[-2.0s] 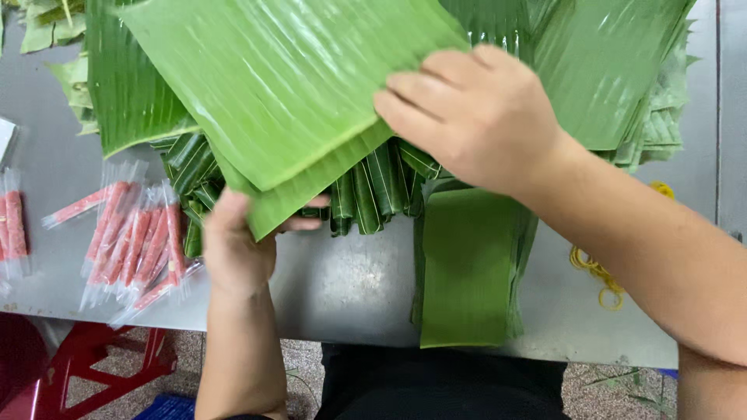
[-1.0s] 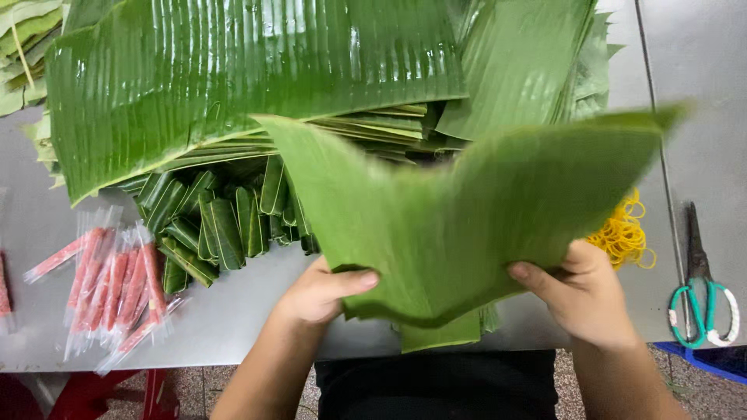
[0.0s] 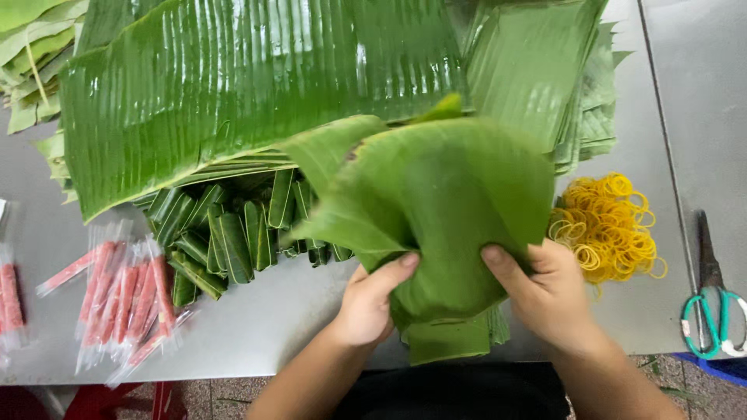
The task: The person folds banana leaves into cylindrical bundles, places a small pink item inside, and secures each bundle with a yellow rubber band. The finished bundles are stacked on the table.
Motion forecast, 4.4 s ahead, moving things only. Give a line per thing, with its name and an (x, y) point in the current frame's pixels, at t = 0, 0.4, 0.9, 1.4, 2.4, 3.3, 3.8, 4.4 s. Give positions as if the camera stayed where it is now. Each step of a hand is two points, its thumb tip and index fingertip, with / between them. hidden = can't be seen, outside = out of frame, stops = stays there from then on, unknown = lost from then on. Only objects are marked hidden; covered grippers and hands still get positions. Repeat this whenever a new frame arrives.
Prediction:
wide banana leaf piece: (414, 210) (375, 184) (81, 303) (146, 217) (193, 224) (450, 316) (431, 327) (433, 271)
light green banana leaf strip: hidden hidden (449, 76) (345, 108) stops
pink stick in clear plastic: (146, 349) (146, 349) (146, 349) (146, 349) (146, 349) (146, 349) (146, 349) (148, 330)
left hand: (406, 260)/(425, 236) (383, 258)/(399, 242) (129, 290)/(110, 257) (281, 234)/(298, 208) (302, 261)/(316, 237) (463, 306)/(472, 289) (407, 353)/(412, 324) (174, 336)/(144, 324)
right hand: (491, 252)/(479, 240) (461, 240)/(452, 235) (477, 57)/(495, 22) (406, 260)/(384, 223) (595, 302)/(575, 275) (478, 319)/(477, 303) (466, 329)/(456, 305) (438, 309)/(424, 286)

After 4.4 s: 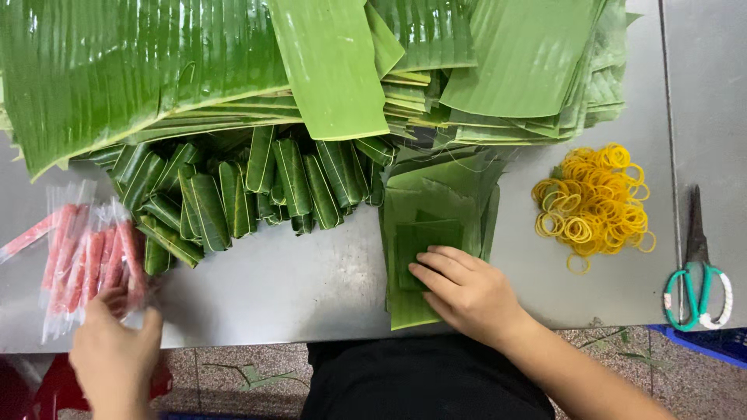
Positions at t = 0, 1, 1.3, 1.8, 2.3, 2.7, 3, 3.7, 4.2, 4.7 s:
wide banana leaf piece: (426, 251) (435, 247) (435, 247) (441, 247) (434, 247) (435, 240) (424, 228) (424, 276) hidden hidden
banana leaf wrapper: (430, 216) (430, 216) (430, 216) (430, 216) (430, 216) (430, 216) (436, 261) (439, 245) (434, 263) (436, 237)
pink stick in clear plastic: (120, 306) (408, 256) (433, 264) (432, 262) hidden hidden hidden hidden hidden hidden
left hand: (150, 312)/(116, 300) (395, 259)/(395, 245) (396, 258)/(400, 260) (412, 283)/(411, 257) (420, 252)/(422, 235) (417, 255)/(415, 238) (424, 294)/(420, 274) (413, 316)/(421, 301) (419, 301)/(425, 276) (425, 266)/(424, 244)
right hand: (428, 288)/(415, 265) (440, 282)/(433, 257) (467, 268)/(467, 278) (446, 284)/(453, 259) (449, 258)/(443, 242) (443, 257)/(444, 233) (451, 252)/(434, 221) (446, 304)/(437, 271) (447, 301)/(442, 273) (444, 266)/(443, 239)

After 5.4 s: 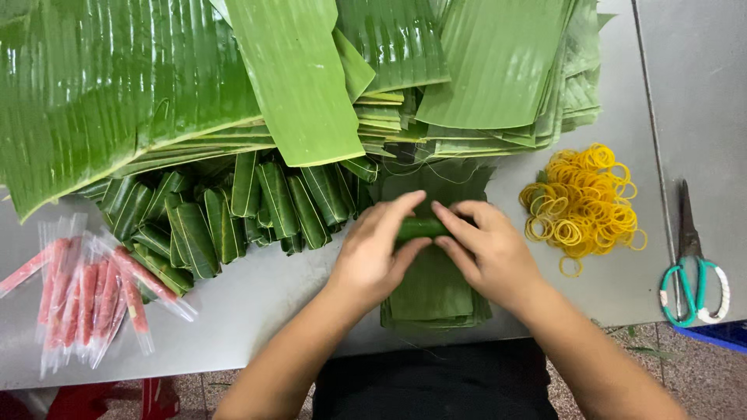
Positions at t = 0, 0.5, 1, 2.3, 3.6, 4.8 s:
banana leaf wrapper: (423, 228) (442, 265) (434, 252) (456, 308) (475, 313) (445, 276)
left hand: (423, 245)/(415, 194) (445, 287)/(441, 228) (448, 271)/(428, 210) (428, 307)/(469, 285) (466, 346)/(471, 259) (441, 310)/(427, 226)
right hand: (441, 244)/(438, 208) (465, 246)/(440, 219) (431, 313)/(419, 263) (446, 315)/(439, 294) (482, 274)/(467, 265) (488, 295)/(471, 286)

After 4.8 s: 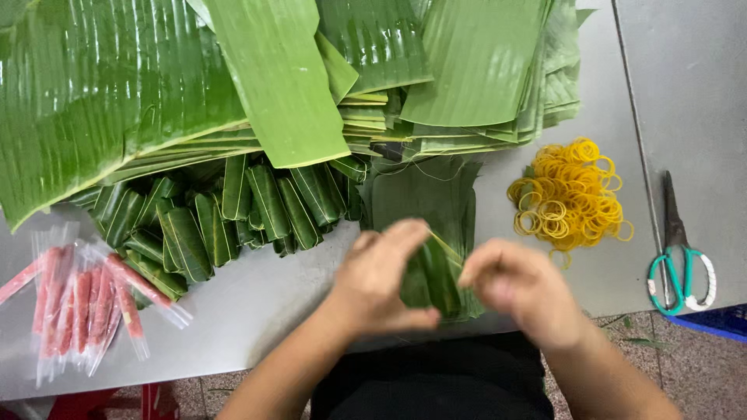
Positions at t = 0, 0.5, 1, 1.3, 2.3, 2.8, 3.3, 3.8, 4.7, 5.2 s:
light green banana leaf strip: (278, 77) (278, 77) (278, 77) (278, 77) (286, 59) (143, 261) (173, 252) (182, 245) outside (391, 265)
banana leaf wrapper: (438, 275) (423, 273) (421, 290) (413, 263) (248, 198) stops
large glossy banana leaf: (152, 72) (152, 72) (152, 72) (152, 72) (152, 72) (152, 72) hidden hidden (201, 73) (180, 82)
yellow rubber band: (448, 251) (410, 270) (453, 251) (439, 277) hidden hidden hidden hidden hidden hidden
left hand: (435, 309)/(419, 226) (411, 310)/(444, 230) (448, 309)/(382, 258) (437, 311)/(381, 217) (272, 249)/(238, 192) (124, 267)/(169, 197) (194, 253)/(214, 205) (178, 246)/(182, 191) (15, 343)/(5, 330) (372, 281)/(385, 259)
right hand: (480, 293)/(464, 284) (435, 339)/(432, 321) (449, 270)/(443, 218) (438, 311)/(416, 268) (344, 135)/(320, 74) (235, 248)/(207, 181) unknown

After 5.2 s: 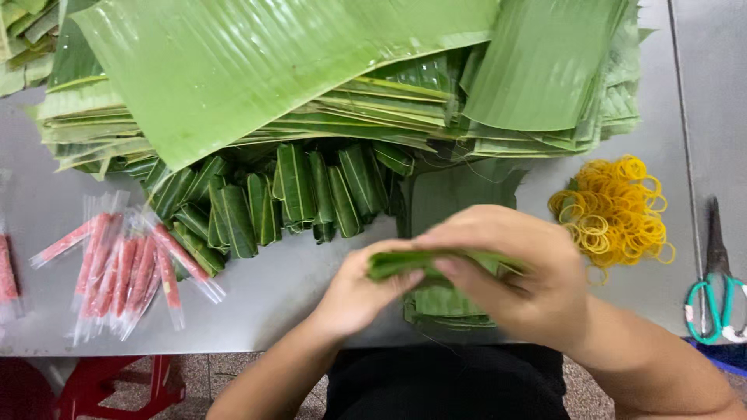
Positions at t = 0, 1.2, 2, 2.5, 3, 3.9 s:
light green banana leaf strip: (432, 261) (458, 227) (459, 229) (463, 229) (456, 237) (452, 237)
pink stick in clear plastic: (168, 280) (161, 267) (290, 274) (452, 257) (452, 256) hidden
left hand: (402, 277)/(416, 257) (145, 254)/(133, 255) (288, 293)/(293, 278) (421, 257)/(425, 233) (420, 252)/(405, 257) (436, 251)/(441, 232)
right hand: (431, 275)/(422, 247) (462, 271)/(448, 250) (442, 280)/(440, 250) (485, 274)/(466, 256) (483, 265)/(485, 266) (465, 257)/(467, 234)

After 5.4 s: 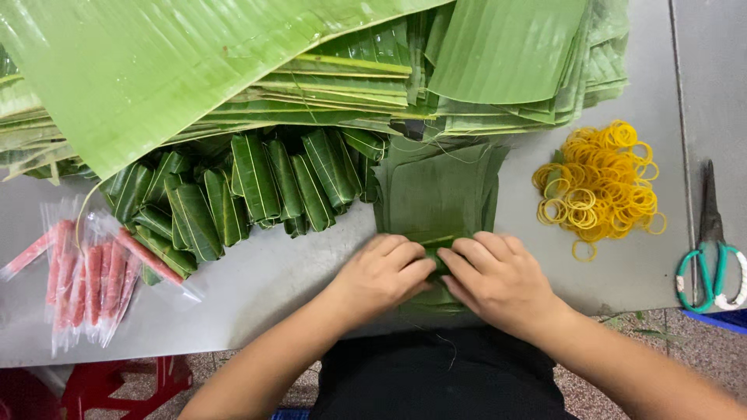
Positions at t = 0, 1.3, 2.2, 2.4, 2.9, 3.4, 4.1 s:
banana leaf wrapper: (435, 233) (432, 197) (419, 238) (442, 266) (435, 275) (438, 288) (473, 278)
left hand: (421, 275)/(426, 253) (425, 215)/(429, 173) (440, 265)/(423, 194) (438, 307)/(433, 200) (440, 291)/(448, 231) (422, 281)/(473, 277) (455, 296)/(474, 239)
right hand: (446, 277)/(444, 248) (444, 218)/(444, 182) (423, 297)/(412, 253) (442, 319)/(441, 245) (433, 323)/(427, 252) (435, 294)/(434, 270) (485, 257)/(465, 246)

